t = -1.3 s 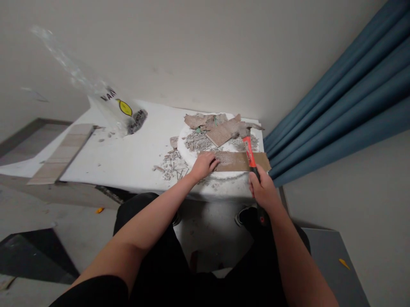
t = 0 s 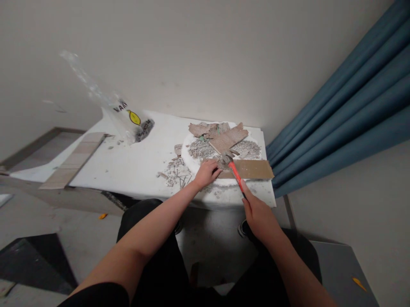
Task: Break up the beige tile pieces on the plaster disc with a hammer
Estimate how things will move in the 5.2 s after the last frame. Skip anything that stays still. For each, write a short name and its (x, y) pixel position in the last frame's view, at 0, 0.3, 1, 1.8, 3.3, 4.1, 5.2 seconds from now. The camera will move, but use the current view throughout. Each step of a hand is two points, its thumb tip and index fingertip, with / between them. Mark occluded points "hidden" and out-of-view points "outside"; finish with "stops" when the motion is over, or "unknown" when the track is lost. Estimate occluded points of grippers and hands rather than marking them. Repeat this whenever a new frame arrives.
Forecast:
hammer with red and black handle: (236, 174) (237, 176) (242, 173) (245, 175) (245, 174) (236, 174) (234, 175)
left hand: (222, 169)/(217, 172) (220, 170)/(219, 170) (190, 157)/(191, 150) (187, 177)/(185, 176) (222, 167)/(220, 168) (222, 169)/(219, 160) (223, 169)/(219, 160)
right hand: (243, 199)/(239, 180) (243, 199)/(239, 179) (247, 195)/(245, 176) (249, 193)/(248, 175) (250, 193)/(247, 176) (243, 199)/(239, 179) (243, 199)/(238, 180)

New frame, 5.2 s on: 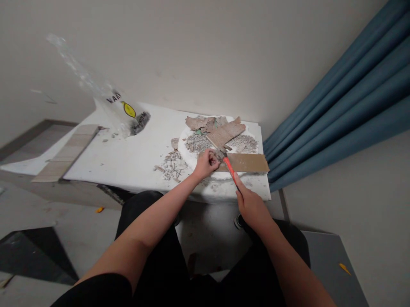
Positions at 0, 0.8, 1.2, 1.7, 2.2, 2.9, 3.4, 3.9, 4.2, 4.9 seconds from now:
left hand: (220, 164)/(216, 155) (219, 164)/(216, 155) (219, 164)/(217, 156) (220, 164)/(217, 155) (220, 164)/(218, 155) (219, 164)/(217, 156) (219, 165)/(218, 155) (202, 153)/(201, 140) (180, 152)/(180, 147) (179, 170)/(178, 169)

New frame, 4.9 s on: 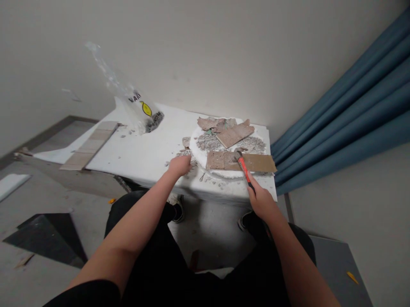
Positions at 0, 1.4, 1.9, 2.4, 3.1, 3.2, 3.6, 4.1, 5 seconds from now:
left hand: (189, 167)/(189, 165) (227, 156)/(226, 158) (229, 159)/(226, 161) (229, 160)/(227, 161) (229, 163)/(228, 153) (229, 163)/(228, 152) (229, 163)/(229, 153) (229, 164)/(229, 151) (192, 143)/(192, 142)

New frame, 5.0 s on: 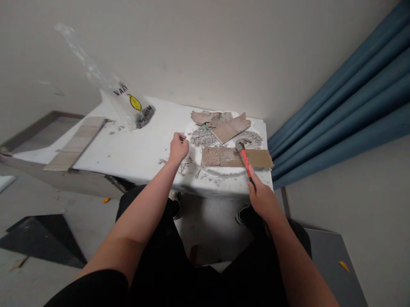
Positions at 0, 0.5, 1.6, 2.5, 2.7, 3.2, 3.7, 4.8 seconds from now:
left hand: (186, 140)/(186, 138) (202, 173)/(200, 172) (226, 156)/(224, 156) (228, 157)/(228, 154) (228, 158)/(227, 149) (227, 159)/(227, 148) (228, 159)/(227, 149) (218, 151)/(219, 136)

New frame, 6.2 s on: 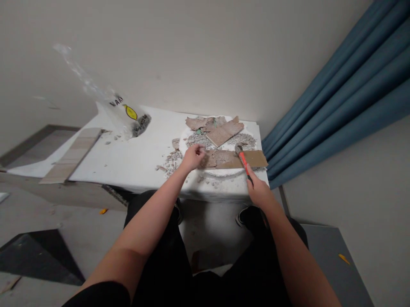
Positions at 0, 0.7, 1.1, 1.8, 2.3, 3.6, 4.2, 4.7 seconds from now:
left hand: (203, 153)/(205, 149) (225, 158)/(223, 158) (224, 158)/(222, 159) (225, 161)/(223, 151) (225, 162)/(222, 149) (178, 147)/(173, 137) (182, 169)/(182, 167) (193, 151)/(192, 147)

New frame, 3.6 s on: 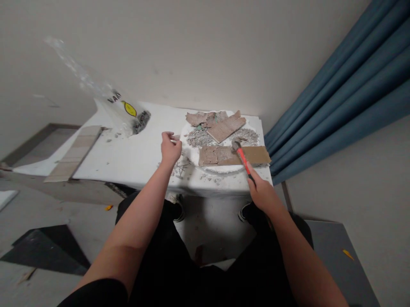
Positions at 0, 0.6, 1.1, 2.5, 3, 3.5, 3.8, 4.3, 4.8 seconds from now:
hammer with red and black handle: (245, 160) (254, 161) (252, 160) (253, 159) (253, 159) (246, 161) (247, 160) (245, 161) (242, 162)
left hand: (178, 143)/(173, 133) (184, 166)/(183, 163) (194, 147)/(193, 143) (229, 153)/(226, 156) (229, 154)/(227, 157) (230, 156)/(226, 159) (229, 156)/(227, 158) (229, 157)/(226, 159) (223, 155)/(224, 150)
right hand: (249, 180)/(248, 163) (256, 176)/(257, 160) (255, 176)/(255, 159) (256, 176)/(256, 159) (256, 176)/(255, 159) (250, 181)/(247, 163) (250, 182)/(248, 164) (250, 183)/(246, 165) (248, 184)/(245, 166)

